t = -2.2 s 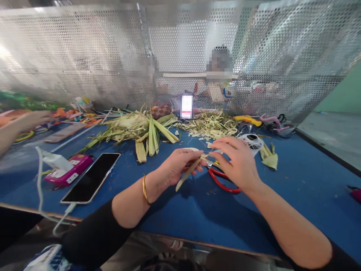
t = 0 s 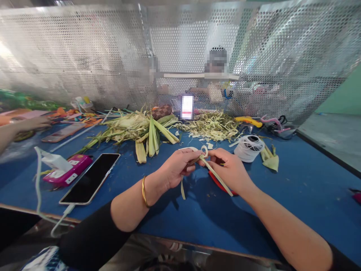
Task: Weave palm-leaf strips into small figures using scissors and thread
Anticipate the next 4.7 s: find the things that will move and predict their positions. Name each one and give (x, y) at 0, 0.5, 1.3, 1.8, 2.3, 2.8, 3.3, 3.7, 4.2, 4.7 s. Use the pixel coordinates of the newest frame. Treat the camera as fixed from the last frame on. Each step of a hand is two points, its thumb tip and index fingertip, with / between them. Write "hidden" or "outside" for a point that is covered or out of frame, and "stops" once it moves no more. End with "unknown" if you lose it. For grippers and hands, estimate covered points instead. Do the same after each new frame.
pale woven leaf strips: (204, 155) (206, 158) (206, 160) (207, 159) (204, 157) (204, 156) (204, 155) (203, 156) (203, 158) (204, 162)
left hand: (205, 153)/(201, 159) (205, 158)/(205, 158) (214, 167)/(210, 168) (208, 163)/(210, 161) (210, 161)/(210, 159) (210, 159)/(206, 154) (204, 150)/(204, 157) (203, 153)/(202, 158) (204, 152)/(204, 160) (210, 158)/(203, 166)
right hand: (204, 160)/(203, 160) (210, 161)/(209, 167) (203, 168)/(206, 171) (202, 167)/(204, 171) (203, 162)/(207, 170) (210, 155)/(210, 155) (210, 156)/(210, 159) (209, 157)/(209, 160) (215, 151)/(212, 148) (210, 156)/(209, 163)

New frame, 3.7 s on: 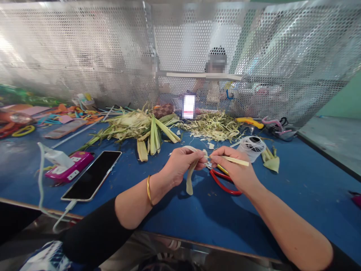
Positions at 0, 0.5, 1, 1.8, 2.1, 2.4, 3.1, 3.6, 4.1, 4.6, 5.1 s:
pale woven leaf strips: (205, 156) (205, 158) (206, 162) (211, 168) (214, 178) (207, 167) (203, 155) (202, 155) (206, 156) (208, 157) (195, 150)
left hand: (205, 152)/(204, 157) (206, 152)/(206, 160) (212, 158)/(205, 166) (218, 167)/(212, 176) (219, 181)/(217, 188) (211, 166)/(213, 173) (202, 158)/(207, 155) (206, 153)/(205, 153) (209, 157)/(208, 156) (214, 159)/(210, 159) (199, 149)/(195, 149)
right hand: (211, 156)/(211, 160) (217, 151)/(214, 147) (212, 156)/(211, 162) (211, 152)/(210, 170) (204, 162)/(208, 167) (220, 150)/(222, 155) (213, 158)/(210, 161) (208, 162)/(205, 162) (211, 158)/(208, 161) (208, 155)/(210, 161) (206, 165)/(198, 160)

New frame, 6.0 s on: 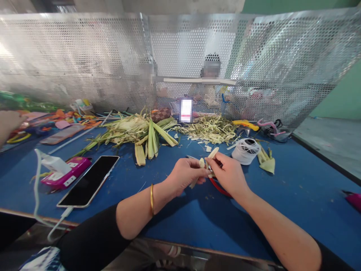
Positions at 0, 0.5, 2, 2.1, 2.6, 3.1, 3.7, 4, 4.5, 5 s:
pale woven leaf strips: (205, 164) (198, 160) (202, 166) (203, 165) (203, 162) (203, 161) (204, 162) (204, 162) (203, 162) (204, 166)
left hand: (211, 171)/(207, 173) (201, 156)/(198, 160) (206, 165)/(201, 163) (207, 166)/(202, 165) (207, 162)/(201, 163) (205, 161)/(200, 162) (206, 162)/(202, 162) (207, 163)/(201, 162) (212, 163)/(206, 161) (208, 170)/(206, 166)
right hand: (208, 158)/(212, 167) (202, 165)/(202, 168) (215, 150)/(212, 154) (213, 152)/(209, 158) (215, 150)/(206, 152) (211, 157)/(211, 159) (210, 161)/(210, 164) (208, 158)/(208, 162) (207, 159)/(205, 161) (208, 163)/(203, 161)

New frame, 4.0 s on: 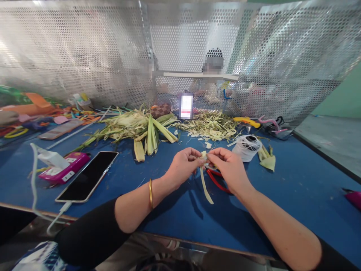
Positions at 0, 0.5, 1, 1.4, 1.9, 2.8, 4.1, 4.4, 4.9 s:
pale woven leaf strips: (204, 159) (203, 159) (204, 163) (205, 164) (204, 169) (207, 173) (213, 184) (212, 170) (211, 172)
left hand: (207, 159)/(201, 158) (212, 160)/(205, 158) (208, 167)/(205, 162) (208, 169)/(205, 161) (208, 171)/(206, 174) (204, 175)/(203, 179) (215, 192)/(215, 195) (217, 172)/(208, 181) (220, 176)/(209, 180)
right hand: (208, 155)/(208, 158) (207, 156)/(205, 158) (208, 159)/(203, 158) (207, 162)/(205, 159) (204, 164)/(202, 165) (205, 164)/(202, 163) (206, 160)/(205, 157) (222, 147)/(224, 144) (218, 146)/(221, 146)

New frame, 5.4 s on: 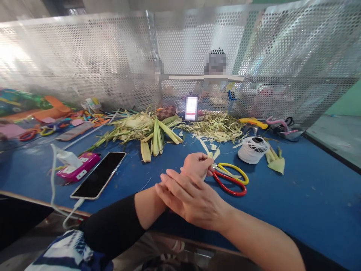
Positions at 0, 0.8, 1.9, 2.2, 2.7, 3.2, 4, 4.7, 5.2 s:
pale woven leaf strips: (211, 157) (209, 156) (206, 155) (204, 156) (207, 158) (202, 156) (202, 154) (202, 155) (202, 159)
left hand: (212, 159)/(212, 164) (212, 164)/(208, 167) (213, 157)/(210, 165) (209, 159)/(207, 164) (212, 161)/(208, 166) (212, 157)/(205, 163) (209, 154)/(206, 158) (207, 154)/(205, 154) (207, 153)/(203, 155)
right hand: (173, 199)/(161, 185) (183, 193)/(176, 174) (211, 160)/(213, 168) (210, 163)/(213, 170) (215, 157)/(210, 154) (206, 169)/(198, 168) (201, 177)/(199, 184) (202, 183)/(193, 177) (208, 163)/(208, 170)

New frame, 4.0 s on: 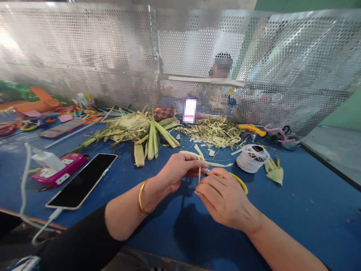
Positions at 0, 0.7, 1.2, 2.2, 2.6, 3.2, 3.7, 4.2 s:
pale woven leaf strips: (201, 162) (201, 164) (201, 167) (210, 176) (211, 183) (214, 186) (216, 187) (208, 175)
left hand: (209, 163)/(205, 167) (206, 163)/(204, 162) (206, 161)/(202, 163) (217, 180)/(211, 183) (223, 191)/(220, 198) (225, 189)/(220, 198) (224, 188)/(217, 199) (216, 167)/(211, 181)
right hand: (199, 189)/(197, 196) (201, 197)/(191, 190) (207, 172)/(207, 180) (221, 158)/(223, 164) (204, 172)/(209, 178) (211, 164)/(216, 173) (213, 163)/(218, 173) (212, 164)/(212, 178)

